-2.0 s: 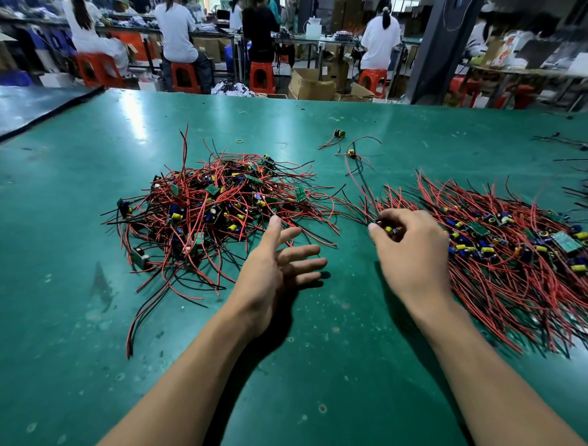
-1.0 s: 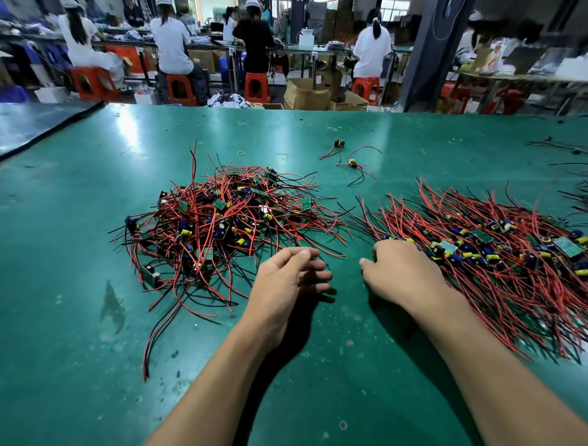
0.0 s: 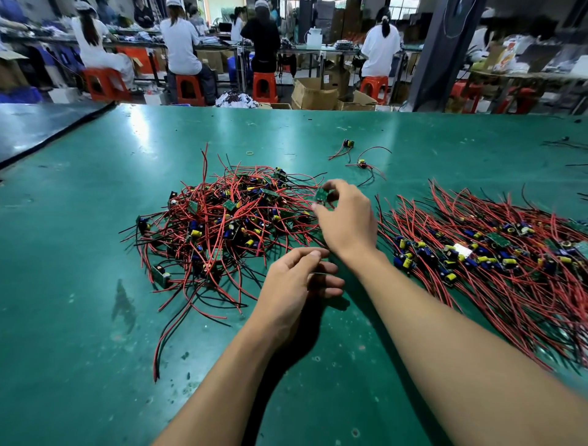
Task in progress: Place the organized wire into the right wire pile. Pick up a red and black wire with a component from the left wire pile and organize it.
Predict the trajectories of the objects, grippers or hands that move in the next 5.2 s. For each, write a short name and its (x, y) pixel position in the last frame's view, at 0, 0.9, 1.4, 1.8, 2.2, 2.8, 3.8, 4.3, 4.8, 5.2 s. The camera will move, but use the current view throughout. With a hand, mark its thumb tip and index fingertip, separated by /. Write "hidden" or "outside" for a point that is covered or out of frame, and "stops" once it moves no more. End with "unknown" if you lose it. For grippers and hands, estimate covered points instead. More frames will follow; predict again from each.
small circuit board with red and black wires: (322, 196) (329, 265) (328, 269) (331, 268) (330, 266) (329, 267) (330, 267) (338, 268) (338, 264) (343, 267)
bunch of wired circuit boards: (409, 257) (408, 249) (408, 247) (413, 247) (418, 232) (464, 221) hidden hidden hidden hidden
left hand: (316, 251)/(329, 255) (324, 251)/(328, 257) (325, 251)/(329, 259) (326, 250)/(330, 258) (327, 250)/(330, 256) (326, 250)/(330, 256) (326, 251)/(331, 256) (332, 253)/(339, 249) (332, 255)/(336, 247) (336, 276)/(338, 257)
right hand: (314, 203)/(323, 188) (382, 250)/(418, 231) (400, 241)/(421, 237) (397, 258)/(403, 234) (403, 241)/(406, 214) (453, 219)/(461, 208) (447, 255)/(461, 217) (362, 261)/(365, 247) (353, 258)/(365, 239) (345, 245)/(341, 270)

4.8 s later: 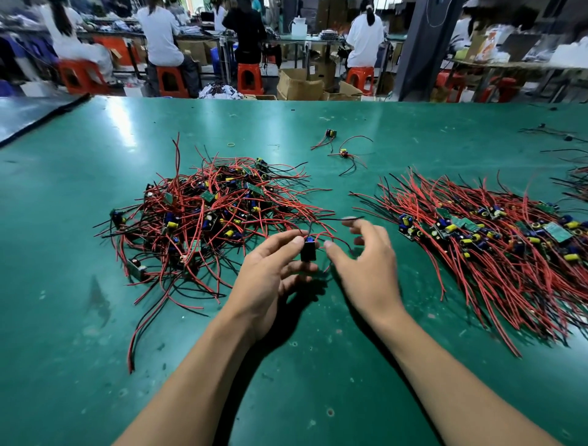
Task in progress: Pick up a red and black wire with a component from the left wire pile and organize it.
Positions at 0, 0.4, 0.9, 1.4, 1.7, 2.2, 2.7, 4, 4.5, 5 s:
small circuit board with red and black wires: (309, 249) (314, 252) (308, 256) (310, 260) (307, 259) (313, 256) (311, 249) (321, 274) (321, 280) (315, 283)
left hand: (304, 241)/(308, 233) (307, 261)/(309, 243) (306, 259)/(304, 239) (311, 252)/(302, 247) (303, 252)/(298, 242) (312, 254)/(308, 250) (302, 244)/(298, 245) (319, 266)/(317, 256) (322, 261)/(329, 268) (320, 264)/(333, 269)
right hand: (326, 244)/(338, 225) (317, 231)/(314, 256) (310, 256)/(303, 250) (312, 264)/(314, 256) (308, 270)/(304, 253) (310, 263)/(310, 247) (323, 239)/(326, 235) (319, 239)/(314, 238) (316, 247)/(308, 247) (314, 253)/(308, 252)

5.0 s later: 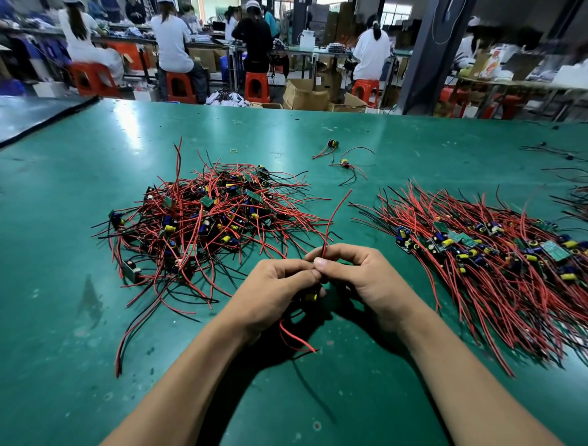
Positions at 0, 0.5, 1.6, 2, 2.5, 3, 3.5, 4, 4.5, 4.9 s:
small circuit board with red and black wires: (311, 293) (314, 296) (311, 303) (310, 293) (310, 293) (308, 293) (313, 296) (309, 297) (309, 298) (299, 278)
left hand: (318, 275)/(330, 280) (324, 279)/(329, 288) (327, 286)/(333, 295) (316, 271)/(325, 279) (320, 272)/(327, 280) (318, 272)/(327, 282) (325, 277)/(331, 286) (322, 277)/(329, 288) (320, 276)/(327, 286) (302, 257)/(311, 261)
right hand: (312, 263)/(306, 261) (340, 239)/(335, 240) (370, 223)/(372, 238) (319, 261)/(306, 261) (331, 240)/(326, 247) (337, 235)/(330, 248) (355, 225)/(348, 236) (363, 228)/(357, 228) (372, 225)/(367, 226) (346, 232)/(332, 236)

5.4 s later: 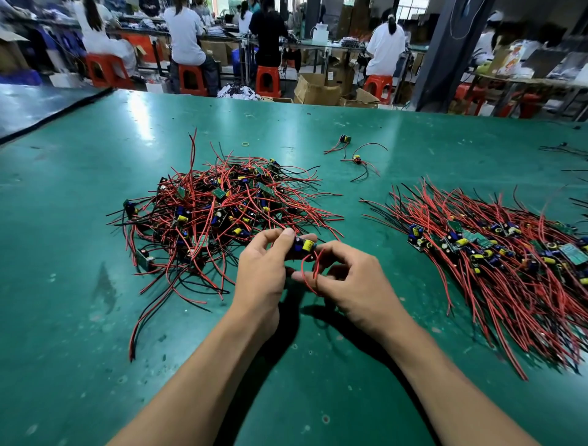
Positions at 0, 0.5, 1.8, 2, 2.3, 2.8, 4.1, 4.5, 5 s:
small circuit board with red and black wires: (302, 246) (317, 239) (337, 278) (339, 282) (337, 281) (328, 281) (336, 300) (332, 302) (327, 284)
left hand: (293, 228)/(295, 232) (309, 234)/(307, 232) (337, 275)/(331, 259) (333, 276)/(343, 273) (334, 267)/(342, 271) (329, 268)/(337, 271) (343, 283)/(350, 292) (339, 283)/(345, 292) (327, 267)/(334, 273)
right hand: (294, 274)/(306, 263) (324, 235)/(319, 257) (337, 241)/(322, 255) (337, 234)/(318, 251) (332, 234)/(307, 247) (325, 243)/(315, 257) (382, 222)/(384, 238) (382, 217)/(380, 235) (324, 256)/(314, 260)

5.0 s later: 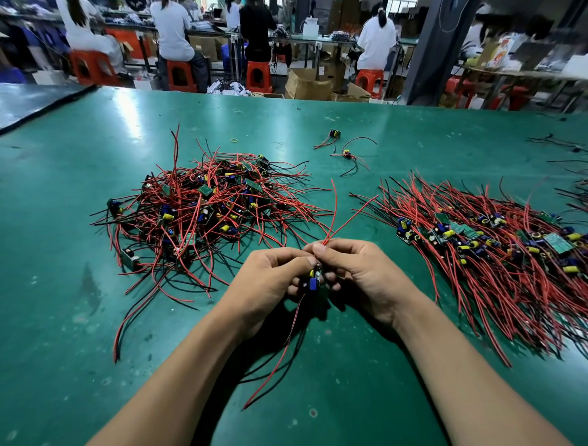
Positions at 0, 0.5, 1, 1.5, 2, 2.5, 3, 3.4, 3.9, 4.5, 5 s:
small circuit board with red and black wires: (314, 279) (317, 285) (317, 285) (319, 288) (319, 294) (318, 297) (317, 291) (316, 291) (317, 286) (312, 261) hidden
left hand: (314, 262)/(321, 267) (316, 269)/(322, 277) (316, 265)/(322, 274) (321, 273)/(328, 282) (325, 274)/(331, 284) (325, 277)/(328, 287) (320, 275)/(326, 283) (320, 274)/(326, 282) (318, 268)/(323, 275) (282, 221)/(308, 237) (275, 221)/(310, 239)
right hand: (311, 251)/(301, 255) (312, 237)/(322, 262) (315, 239)/(311, 265) (345, 223)/(332, 236) (369, 217)/(363, 225) (365, 222)/(371, 234) (365, 218)/(358, 227) (369, 217)/(357, 230) (378, 206)/(353, 225) (332, 220)/(335, 233) (381, 244)/(391, 222)

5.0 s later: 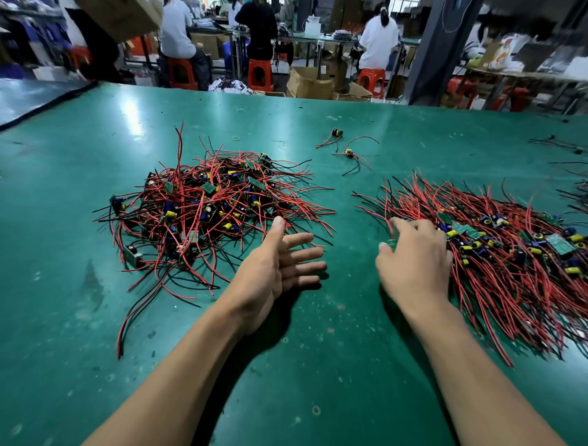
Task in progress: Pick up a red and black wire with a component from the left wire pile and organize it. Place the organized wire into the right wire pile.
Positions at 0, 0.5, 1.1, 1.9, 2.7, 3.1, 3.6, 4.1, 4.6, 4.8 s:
small circuit board with red and black wires: hidden hidden hidden (334, 236) (349, 222) (329, 258) (328, 265) (322, 273) (319, 279) (317, 277)
left hand: (280, 220)/(313, 237) (289, 231)/(294, 229) (285, 240)/(284, 226) (360, 275)/(364, 279) (317, 233)/(325, 233) (330, 246)/(338, 253) (319, 259)/(335, 251) (324, 256)/(336, 258) (327, 261)/(342, 267) (322, 260)/(333, 272)
right hand: (384, 243)/(394, 222) (357, 247)/(361, 242) (320, 251)/(318, 252) (323, 245)/(323, 226) (350, 209)/(337, 221) (323, 231)/(321, 223) (323, 235)/(318, 238) (325, 235)/(308, 241) (321, 247)/(308, 252) (319, 247)/(308, 252)

